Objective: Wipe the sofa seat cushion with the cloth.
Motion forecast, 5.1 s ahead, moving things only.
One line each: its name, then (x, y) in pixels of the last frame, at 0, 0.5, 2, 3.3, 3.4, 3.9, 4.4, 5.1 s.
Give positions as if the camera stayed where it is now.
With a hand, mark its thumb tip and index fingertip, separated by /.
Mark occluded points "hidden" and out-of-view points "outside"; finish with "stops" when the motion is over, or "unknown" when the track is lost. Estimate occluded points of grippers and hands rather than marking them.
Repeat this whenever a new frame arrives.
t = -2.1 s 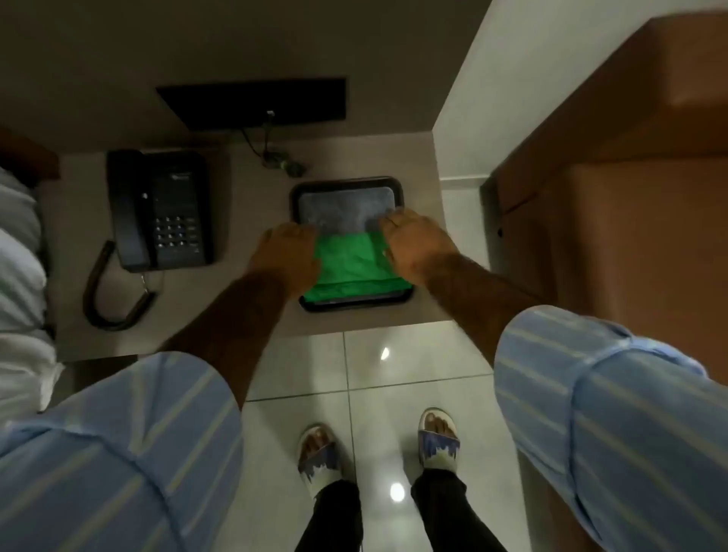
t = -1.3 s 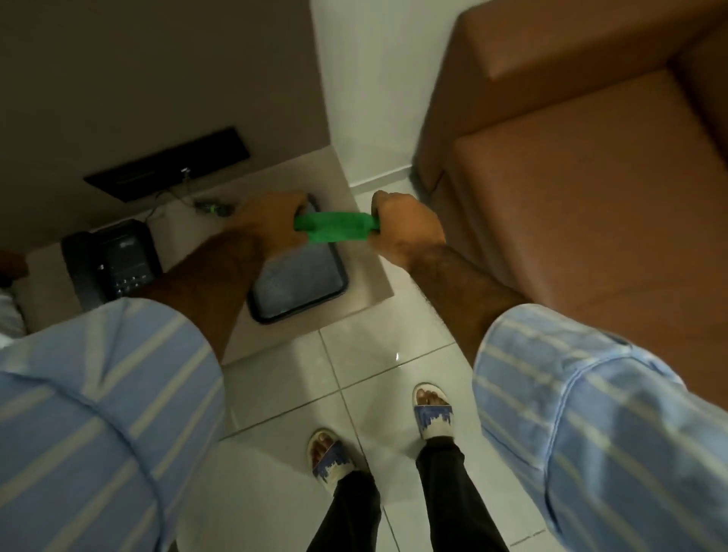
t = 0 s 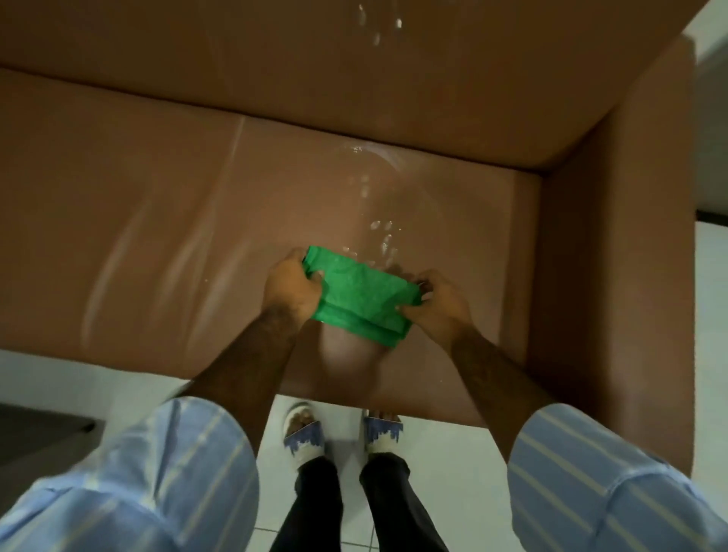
green cloth: (361, 296) (359, 296) (302, 173) (342, 162) (355, 168) (288, 251) (360, 301) (380, 210)
left hand: (320, 272)/(311, 258) (370, 327)/(368, 288) (318, 188)/(310, 159) (353, 182)/(353, 151) (369, 191)/(372, 160) (296, 274)/(304, 243) (359, 328)/(376, 298) (380, 218)/(390, 198)
right hand: (397, 313)/(408, 287) (463, 269)/(492, 248) (473, 271)/(494, 246) stops

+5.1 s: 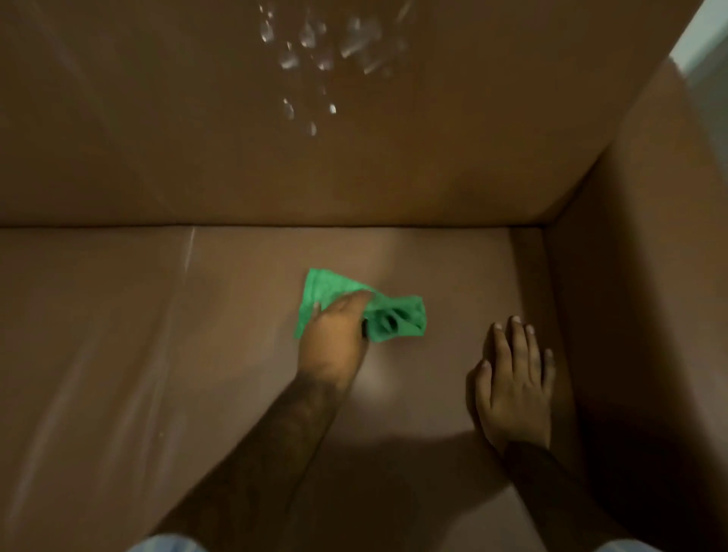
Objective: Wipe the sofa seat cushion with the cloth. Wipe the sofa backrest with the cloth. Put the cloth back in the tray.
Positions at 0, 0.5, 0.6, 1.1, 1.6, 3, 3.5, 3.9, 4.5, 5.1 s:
green cloth: (359, 307) outside outside outside (227, 46) (378, 256) (301, 263) (356, 371) (357, 382) outside
left hand: (360, 318)/(368, 290) outside (276, 17)/outside (244, 55)/(211, 25) (240, 106)/(222, 88) (401, 272)/(405, 245) (315, 283)/(319, 252) (371, 413)/(382, 379) (329, 356)/(320, 339) outside
right hand: (487, 363)/(504, 327) (460, 40)/outside (479, 12)/outside (494, 56)/outside (490, 57)/outside (475, 319)/(494, 283) (476, 317)/(493, 282) (473, 316)/(492, 284) (358, 382)/(374, 353) outside

